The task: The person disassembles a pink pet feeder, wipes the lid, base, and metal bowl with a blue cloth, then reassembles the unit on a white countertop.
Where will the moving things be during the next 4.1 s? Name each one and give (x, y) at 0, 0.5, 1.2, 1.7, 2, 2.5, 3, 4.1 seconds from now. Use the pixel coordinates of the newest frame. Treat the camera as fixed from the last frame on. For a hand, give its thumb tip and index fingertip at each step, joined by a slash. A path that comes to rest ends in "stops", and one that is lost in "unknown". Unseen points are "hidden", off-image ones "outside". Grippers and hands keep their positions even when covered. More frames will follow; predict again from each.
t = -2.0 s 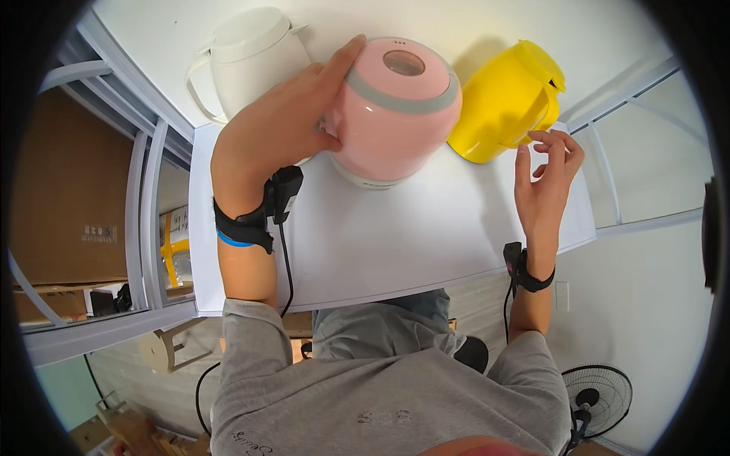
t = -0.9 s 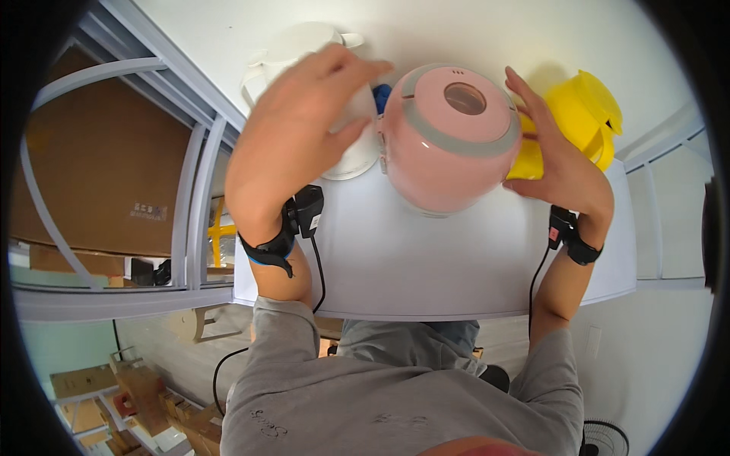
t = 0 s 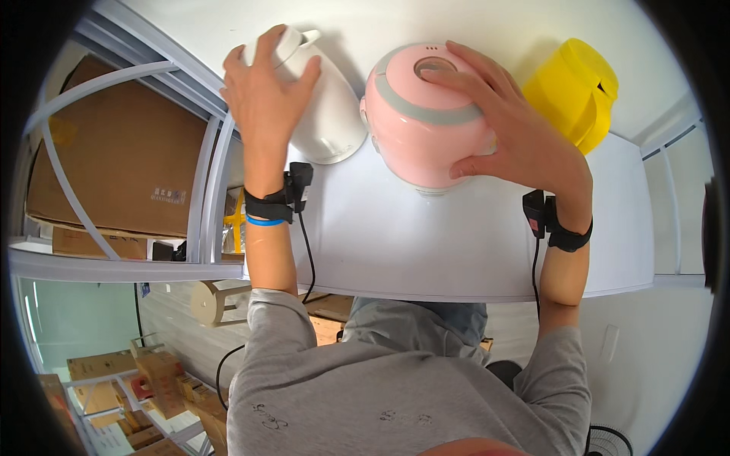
pink domed lid with grey band: (429, 100) (427, 100) (432, 104) (442, 105) (433, 103) (417, 105) (413, 102) (372, 95)
pink feeder base with perforated tray: (428, 176) (430, 176) (429, 175) (432, 175) (424, 175) (411, 178) (408, 177) (378, 167)
white thermos jug: (316, 100) (278, 106) (252, 89) stops
left hand: (318, 64)/(285, 29) (265, 72)/(239, 43) (370, 138)/(412, 55) (376, 132)/(415, 47) (357, 129)/(382, 54) (341, 126)/(366, 84) (344, 126)/(366, 84) (319, 118)/(330, 61)
right hand: (457, 159)/(434, 77) (458, 160)/(431, 76) (474, 163)/(454, 49) (495, 152)/(465, 55) (495, 141)/(464, 57) (482, 145)/(449, 57) (479, 140)/(441, 55) (452, 139)/(435, 75)

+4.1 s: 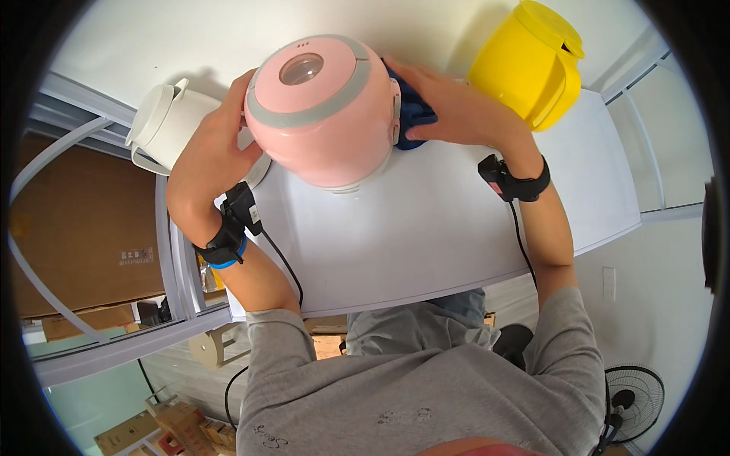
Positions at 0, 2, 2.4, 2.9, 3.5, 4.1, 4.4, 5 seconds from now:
pink domed lid with grey band: (319, 98) (327, 104) (338, 82) (344, 62) (347, 69) (354, 73) stops
pink feeder base with perforated tray: (341, 173) (351, 177) (356, 154) (358, 131) (360, 139) (364, 147) (357, 147) (349, 149)
blue cloth: (411, 114) (430, 185) stops
left hand: (268, 136)/(268, 72) (313, 181)/(321, 65) (322, 147)/(330, 50) (343, 117)/(304, 25) (341, 134)/(310, 33) (338, 140)/(316, 33) (306, 134)/(303, 41) (294, 108)/(300, 65)
right hand: (413, 126)/(383, 62) (439, 134)/(459, 125) (413, 95)/(399, 57) (416, 73)/(400, 41) (416, 91)/(417, 55) (436, 82)/(420, 57) (445, 76)/(405, 29) (439, 85)/(383, 38)

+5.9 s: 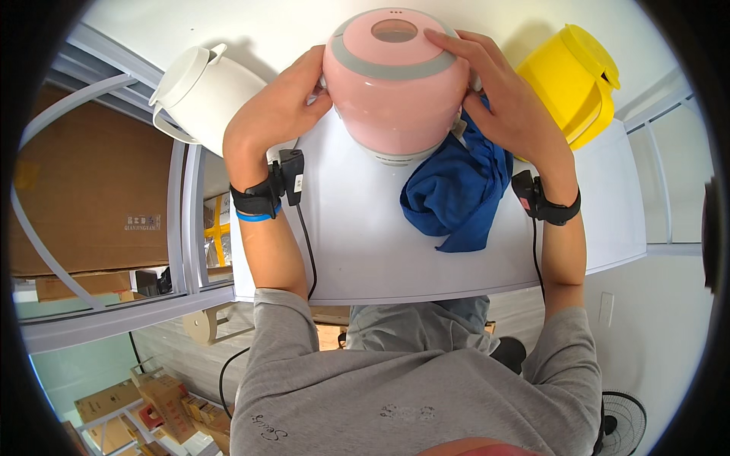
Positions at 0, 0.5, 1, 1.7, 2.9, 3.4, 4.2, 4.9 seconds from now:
pink domed lid with grey band: (396, 66) (399, 65) (399, 67) (397, 68) (411, 39) (413, 39) (417, 38) (430, 28)
shallow metal bowl: hidden hidden hidden hidden (373, 100) (360, 78) (353, 79) (375, 70)
left hand: (332, 94)/(341, 56) (337, 94)/(345, 55) (300, 85)/(327, 60) (315, 87)/(317, 43) (359, 86)/outside (361, 84)/outside (349, 98)/outside (356, 108)/(365, 86)
right hand: (476, 89)/(429, 34) (476, 90)/(432, 34) (477, 90)/(434, 37) (470, 109)/(446, 33) (449, 109)/outside (458, 98)/outside (462, 93)/(481, 4) (462, 72)/outside

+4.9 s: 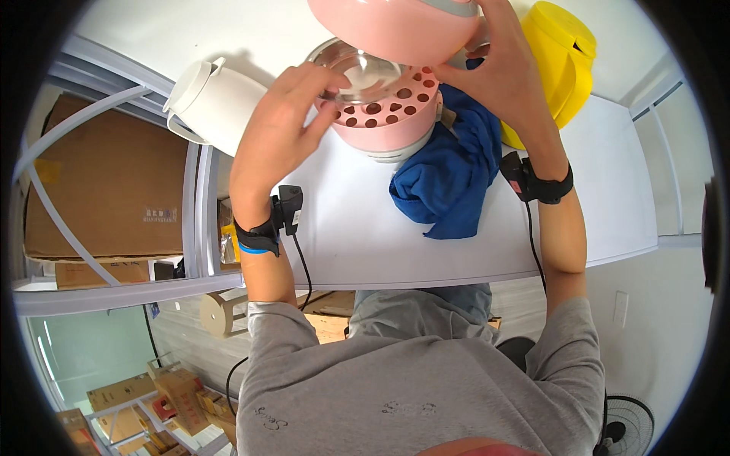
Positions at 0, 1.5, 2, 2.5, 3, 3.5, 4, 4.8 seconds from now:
pink domed lid with grey band: (395, 25) (402, 30) (408, 33) (439, 56) (433, 75) (427, 128) (400, 149) (375, 158)
pink feeder base with perforated tray: (386, 116) (341, 102) (335, 99) (312, 100) stops
shallow metal bowl: (357, 70) (325, 61) (308, 59) (305, 65) stops
blue cloth: (446, 174) (446, 174) (446, 174) (446, 174) (446, 174) (446, 174) (446, 174) (456, 192)
left hand: (338, 104)/(343, 85) (406, 94)/(410, 77) (384, 87)/(387, 52) (381, 75)/(323, 5) (363, 138)/(356, 49) (422, 165)/(408, 39) (398, 193)/(399, 64) (368, 206)/(392, 138)
right hand: (432, 62)/outside (439, 66)/outside (446, 64)/outside (495, 113)/(482, 9) (482, 72)/outside (452, 96)/(414, 64) (420, 109)/(401, 76) (464, 159)/(452, 139)

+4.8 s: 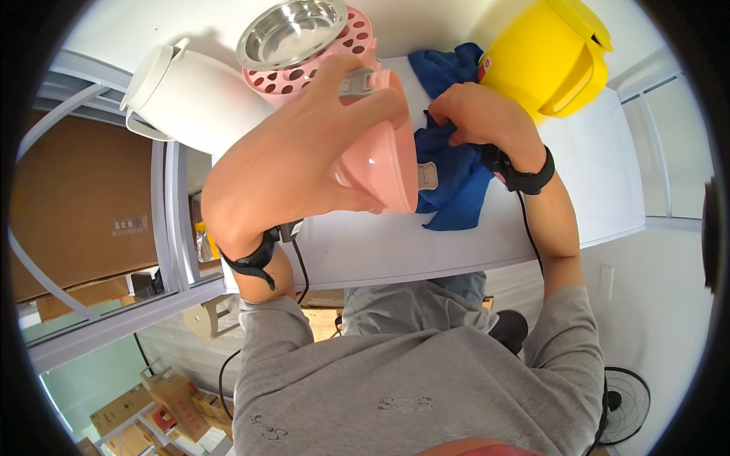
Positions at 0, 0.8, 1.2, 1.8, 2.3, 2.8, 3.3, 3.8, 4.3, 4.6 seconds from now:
pink domed lid with grey band: (374, 146) (373, 141) (379, 140) (382, 137) (399, 129) (407, 136) (399, 123) (392, 140) (409, 147) (412, 126)
blue cloth: (454, 177) (478, 86) (453, 157) (457, 161) (463, 139) (440, 111) (485, 123) (458, 156) (462, 153) (470, 130)
left hand: (366, 200)/(395, 122) (349, 204)/(340, 145) (359, 199)/(364, 136) (375, 190)/(379, 127) (388, 171)/(394, 122) (389, 168)/(406, 120) (369, 171)/(360, 117) (396, 191)/(385, 137) (414, 178)/(423, 131) (401, 164)/(407, 116)
right hand: (456, 140)/(444, 120) (501, 53)/(492, 21) (450, 165)/(409, 125) (451, 160)/(416, 115) (467, 135)/(437, 93) (438, 126)/(431, 77) (505, 106)/(462, 91) (466, 147)/(428, 132) (471, 143)/(437, 125) (489, 113)/(451, 89)

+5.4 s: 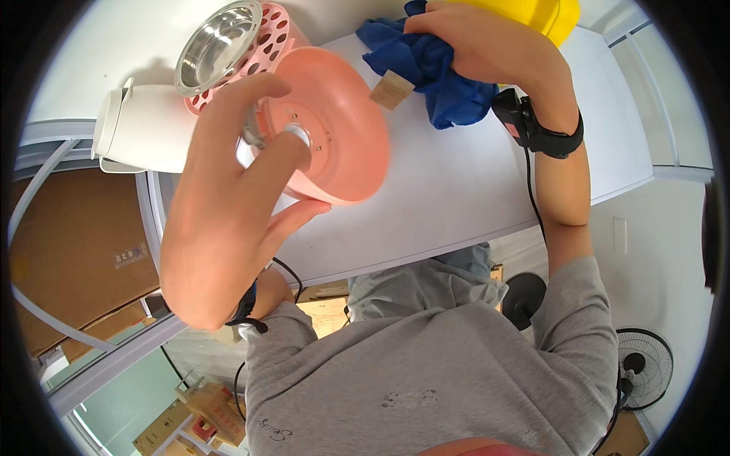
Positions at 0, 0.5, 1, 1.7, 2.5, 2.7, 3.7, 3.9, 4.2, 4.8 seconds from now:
pink domed lid with grey band: (322, 125) (325, 118) (321, 115) (345, 110) (374, 102) (370, 96) (414, 100) (414, 96) (412, 112) (389, 103)
blue cloth: (433, 73) (430, 70) (439, 128) (437, 129) (387, 73) (383, 105) (404, 100) (403, 95) (448, 81) (458, 82)
left hand: (323, 203)/(288, 159) (313, 200)/(278, 164) (317, 199)/(275, 158) (345, 175)/(330, 131) (349, 142)/(332, 86) (335, 146)/(321, 90) (373, 156)/(362, 119) (382, 143)/(373, 101) (389, 136)/(357, 97) (388, 103)/(375, 51)
right hand: (452, 50)/(418, 36) (450, 48)/(418, 28) (433, 88)/(394, 97) (425, 93)/(406, 94) (396, 82)/(359, 23) (425, 124)/(375, 81) (435, 104)/(396, 67) (440, 110)/(406, 78) (441, 115)/(409, 82) (410, 122)/(392, 89)

